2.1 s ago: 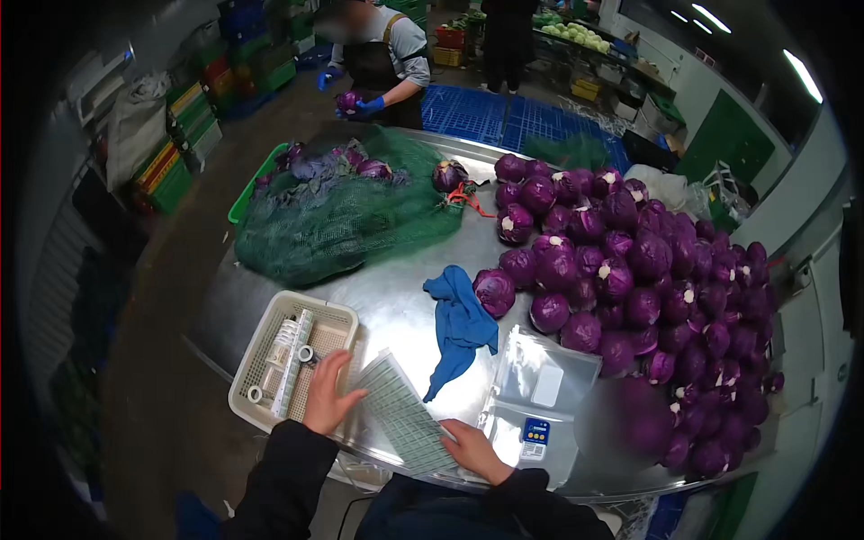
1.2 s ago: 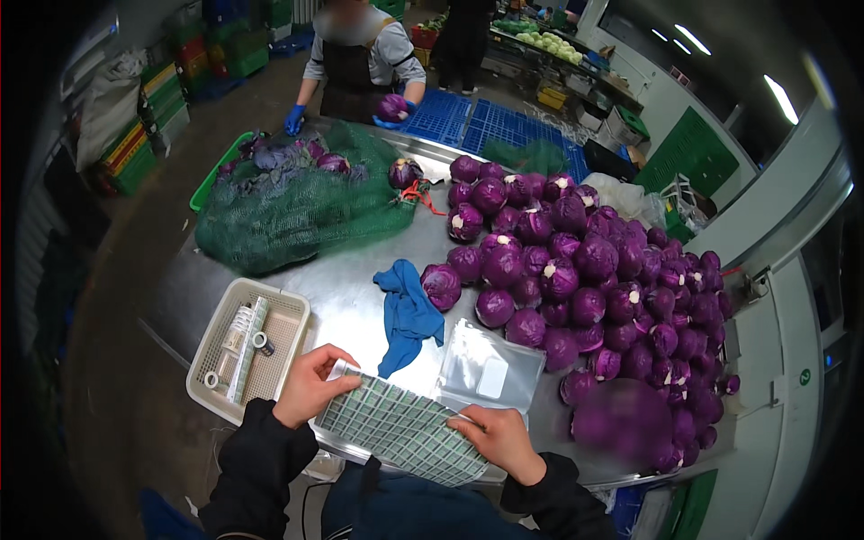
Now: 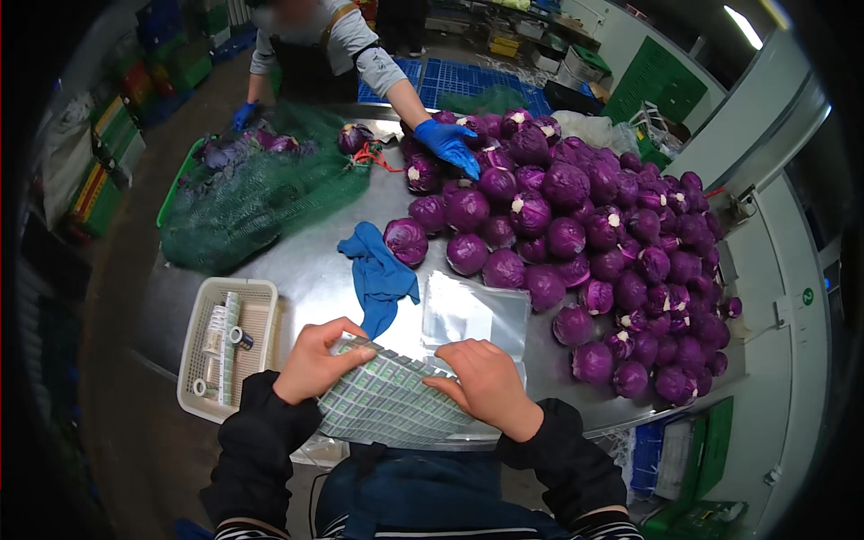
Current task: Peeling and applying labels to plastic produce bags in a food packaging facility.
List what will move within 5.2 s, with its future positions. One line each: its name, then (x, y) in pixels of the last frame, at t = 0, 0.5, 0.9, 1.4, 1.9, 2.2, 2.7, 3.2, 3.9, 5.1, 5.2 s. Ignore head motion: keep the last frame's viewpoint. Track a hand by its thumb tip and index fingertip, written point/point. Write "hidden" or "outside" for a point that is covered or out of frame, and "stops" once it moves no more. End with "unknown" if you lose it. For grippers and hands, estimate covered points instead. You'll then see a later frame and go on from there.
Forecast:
green and white label sheet: (389, 401) (380, 407) (373, 402) (338, 386) (331, 360) stops
stack of clear plastic bags: (474, 331) (474, 331) (474, 331) (474, 331) (478, 352) (475, 353) stops
small strip of green labels: hidden hidden hidden (488, 391) (469, 373) (502, 384) (482, 376) (467, 363) hidden hidden hidden
left hand: (369, 351)/(363, 342) (367, 359)/(360, 350) (364, 343)/(354, 337) (340, 331)/(346, 314) (434, 414)/(439, 401) (431, 345)/(432, 351) (435, 402)/(437, 394) (434, 410)/(443, 393) (439, 411)/(443, 396) (388, 305)/(378, 293) (384, 307)/(374, 294)
right hand: (429, 384)/(440, 350) (405, 375)/(416, 360) (420, 380)/(412, 372) (486, 373)/(485, 378) (474, 367)/(480, 371) (492, 364)/(491, 363) (481, 361)/(493, 359) (464, 368)/(471, 353) (473, 370)/(484, 355) (473, 356)/(479, 355) (461, 365)/(466, 363)

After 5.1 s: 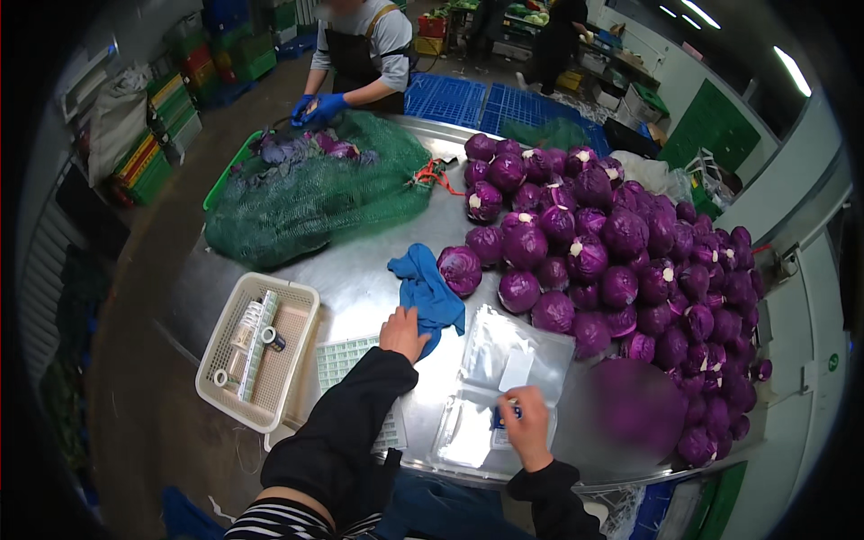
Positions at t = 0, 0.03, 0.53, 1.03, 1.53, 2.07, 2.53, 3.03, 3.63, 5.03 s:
green and white label sheet: (354, 385) (354, 385) (354, 385) (377, 409) (392, 418) (382, 414) (380, 380) (380, 380) (380, 380) (417, 408)
small strip of green labels: hidden hidden hidden hidden hidden (465, 411) (504, 409) (498, 405) (498, 403) hidden
left hand: (428, 330)/(419, 316) (423, 332)/(415, 316) (383, 296)/(382, 296) (378, 353)/(384, 332) (403, 375)/(404, 365) (387, 356)/(391, 335) (464, 440)/(465, 432) (465, 421)/(468, 412) (467, 410)/(468, 403) (421, 398)/(421, 382)
right hand: (510, 396)/(515, 396) (495, 404)/(501, 403) (421, 424)/(426, 416) (393, 402)/(401, 392) (411, 372)/(424, 363) (463, 398)/(468, 399) (511, 405)/(523, 404) (496, 404)/(503, 396) (497, 404)/(503, 395) (450, 401)/(474, 369)

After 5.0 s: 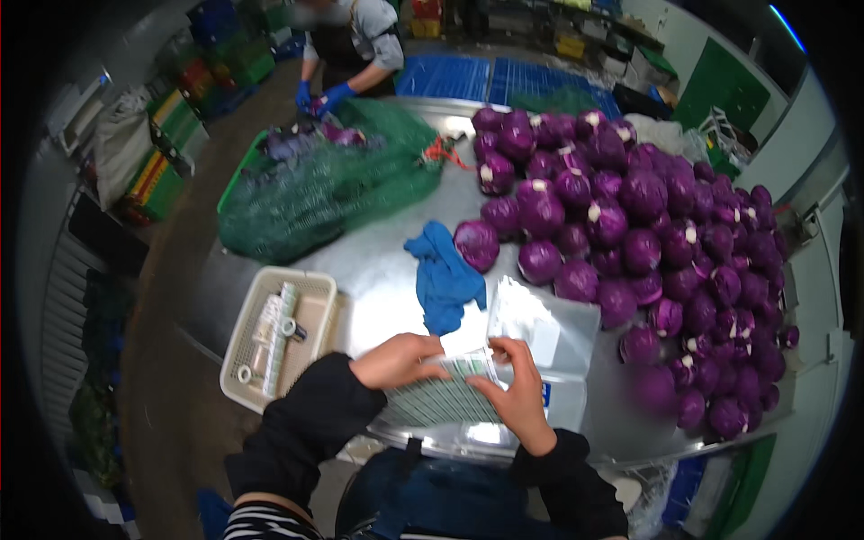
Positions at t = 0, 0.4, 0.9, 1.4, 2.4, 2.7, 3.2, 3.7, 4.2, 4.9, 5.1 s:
green and white label sheet: (439, 391) (449, 392) (453, 403) (445, 416) (404, 400) (365, 363) stops
small strip of green labels: hidden hidden hidden hidden (522, 392) (531, 401) (555, 408) (534, 386) (529, 381) (528, 385) (544, 390)
left hand: (443, 381)/(442, 364) (452, 386)/(447, 372) (451, 385)/(446, 374) (436, 383)/(434, 376) (416, 367)/(420, 362) (456, 376)/(458, 370) (499, 383)/(498, 384) (493, 422)/(496, 412) (494, 415)/(496, 404) (495, 417)/(497, 407) (499, 406)/(496, 401)
right hand: (472, 383)/(494, 347) (479, 385)/(495, 354) (494, 384)/(505, 383) (501, 403)/(521, 407) (524, 376)/(523, 373) (531, 380)/(535, 386) (548, 385)/(549, 387) (536, 381)/(548, 380) (531, 382)/(539, 370) (529, 383)/(538, 373) (542, 374)/(551, 370)

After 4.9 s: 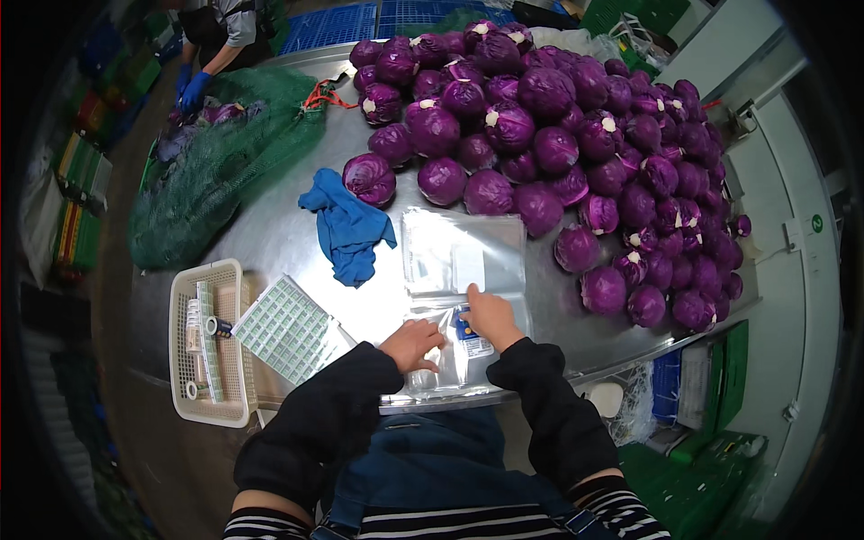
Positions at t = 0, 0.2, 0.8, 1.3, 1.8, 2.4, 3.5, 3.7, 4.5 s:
green and white label sheet: (290, 333) (290, 333) (290, 333) (290, 333) (290, 333) (290, 333) (300, 319) (313, 322) (368, 370)
stack of clear plastic bags: (466, 297) (464, 297) (460, 297) (442, 303) stops
left hand: (440, 355)/(438, 344) (441, 342)/(436, 338) (440, 352)/(437, 344) (310, 292)/(308, 286) (354, 276)/(340, 258) (366, 260)/(358, 266) (271, 306)/(265, 269) (263, 303)/(245, 263) (315, 348)/(311, 316)
right hand: (466, 311)/(473, 298) (475, 299)/(485, 292) (473, 305)/(479, 296) (449, 345)/(449, 332) (403, 371)/(401, 359) (378, 293)/(383, 271) (346, 346)/(347, 303) (362, 334)/(362, 313) (408, 359)/(410, 346)

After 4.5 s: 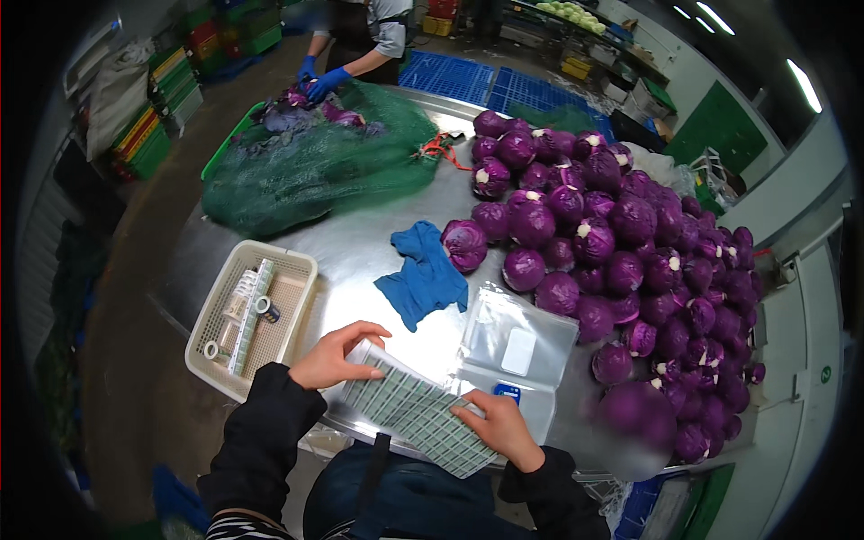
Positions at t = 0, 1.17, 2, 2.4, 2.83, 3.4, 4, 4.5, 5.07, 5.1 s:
green and white label sheet: (419, 410) (429, 412) (603, 380) (562, 380) (560, 376) (525, 383) (534, 385) (539, 381) (575, 370) (586, 365)
left hand: (381, 374)/(387, 346) (404, 354)/(404, 344) (372, 492)/(391, 482) (331, 513)/(326, 510) (279, 530)/(281, 526) outside outside/(282, 539) (301, 527)/(294, 523) (326, 506)/(331, 502) (332, 509)/(340, 502)
right hand: (456, 413)/(459, 402) (473, 414)/(487, 424) (627, 401)/(618, 410) (595, 401)/(592, 414) (594, 396)/(588, 400) (558, 406)/(556, 413) (565, 404)/(564, 419) (570, 404)/(573, 423) (606, 394)/(598, 401) (616, 392)/(608, 398)

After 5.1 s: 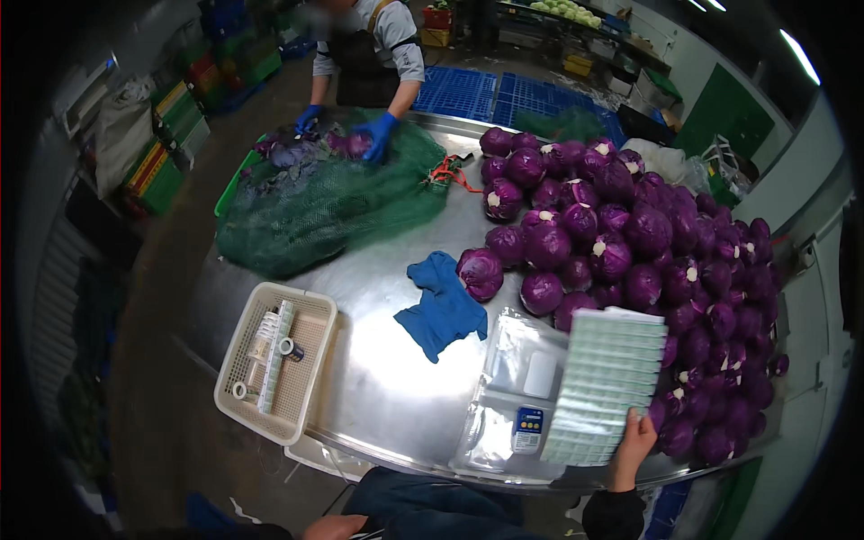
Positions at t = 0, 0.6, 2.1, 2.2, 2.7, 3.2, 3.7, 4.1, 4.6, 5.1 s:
green and white label sheet: (606, 387) (670, 355) (609, 350) (607, 353) (534, 361) (465, 424) (434, 445) (406, 431) (366, 379) (366, 379)
small strip of green labels: hidden hidden hidden hidden hidden hidden hidden (468, 429) (518, 427) (536, 430)
left hand: (364, 532)/(371, 526) (457, 268)/(456, 267) (461, 202)/(456, 195) (437, 210)/(431, 205) (425, 326)/(423, 319) (441, 363)/(443, 358) (418, 391)/(417, 387) (388, 357)/(384, 357) (476, 434)/(484, 421) (483, 364)/(484, 368)
right hand: (636, 411)/(628, 417) (691, 387)/(683, 397) (638, 382)/(634, 379) (638, 384)/(633, 382) (575, 387)/(578, 388) (508, 424)/(519, 429) (462, 420)/(470, 398) (467, 419)/(472, 408) (519, 407)/(525, 410) (536, 415)/(536, 411)

